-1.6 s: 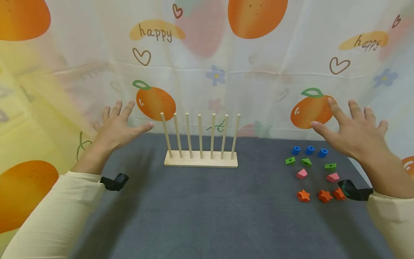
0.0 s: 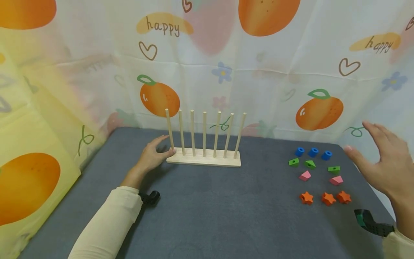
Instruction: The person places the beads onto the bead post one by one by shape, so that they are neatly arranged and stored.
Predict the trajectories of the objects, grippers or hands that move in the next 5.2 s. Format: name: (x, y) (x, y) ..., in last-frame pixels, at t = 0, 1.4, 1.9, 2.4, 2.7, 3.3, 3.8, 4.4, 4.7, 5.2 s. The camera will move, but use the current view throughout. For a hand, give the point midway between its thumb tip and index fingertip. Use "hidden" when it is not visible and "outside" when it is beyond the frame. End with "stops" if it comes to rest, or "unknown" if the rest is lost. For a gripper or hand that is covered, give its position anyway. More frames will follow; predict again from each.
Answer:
orange star bead: (343, 197) (343, 197) (343, 197) (343, 194) (346, 191) (348, 180) (344, 169) (312, 148) (290, 141) (249, 120)
left hand: (169, 143) (173, 153) stops
right hand: (352, 132) (354, 176) (339, 187) (330, 191) (335, 187) (339, 176) (333, 166) (304, 148) (283, 141) (240, 118)

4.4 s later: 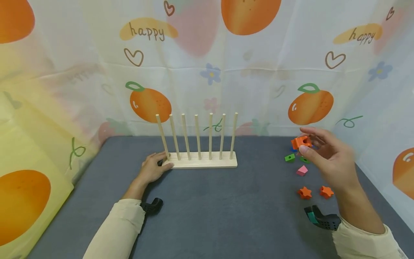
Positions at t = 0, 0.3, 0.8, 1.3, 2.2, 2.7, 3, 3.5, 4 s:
orange star bead: (301, 142) (280, 136) (237, 117) (194, 102) (156, 109) (159, 113) (160, 117) (165, 133) (169, 148)
right hand: (297, 143) (275, 137) (231, 118) (187, 102) (147, 107) (152, 110) (154, 116) (158, 132) (162, 146)

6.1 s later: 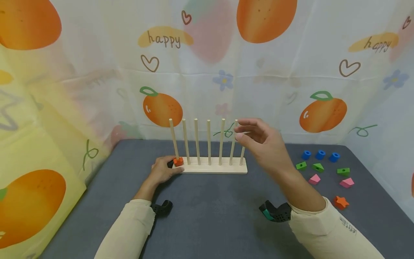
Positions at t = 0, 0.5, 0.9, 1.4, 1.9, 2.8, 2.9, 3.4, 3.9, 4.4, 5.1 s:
orange star bead: (341, 202) (341, 202) (341, 202) (341, 202) (341, 202) (339, 200) (338, 201) (339, 187) (334, 172) (318, 152) (274, 125)
right hand: (233, 129) (279, 130) (322, 138) (347, 162) (343, 181) (329, 195) (328, 195) (331, 180) (325, 168) (315, 148) (270, 122)

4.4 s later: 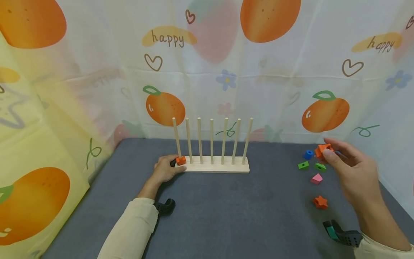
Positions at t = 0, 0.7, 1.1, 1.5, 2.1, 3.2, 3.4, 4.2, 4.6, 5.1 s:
orange star bead: (323, 151) (280, 123) (245, 107) (211, 102) (181, 103) (177, 120) (178, 123) (180, 140) (181, 148) (179, 157)
right hand: (319, 147) (274, 122) (238, 106) (204, 102) (171, 104) (170, 116) (170, 121) (172, 138) (173, 146) (176, 148)

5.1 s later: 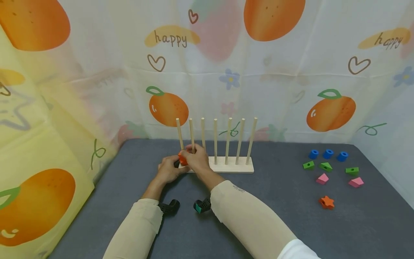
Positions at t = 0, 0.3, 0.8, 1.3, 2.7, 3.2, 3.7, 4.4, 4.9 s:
right hand: (180, 148) (182, 147) (188, 142) (204, 139) (306, 142) (328, 157) (330, 175) (318, 194) (313, 198)

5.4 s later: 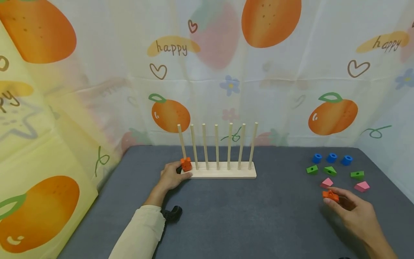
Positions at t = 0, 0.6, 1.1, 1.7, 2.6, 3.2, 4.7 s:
orange star bead: (331, 196) (332, 180) (318, 156) (283, 126) (218, 107) (188, 107) (182, 133)
right hand: (321, 192) (324, 176) (313, 154) (280, 124) (214, 105) (181, 106) (175, 132)

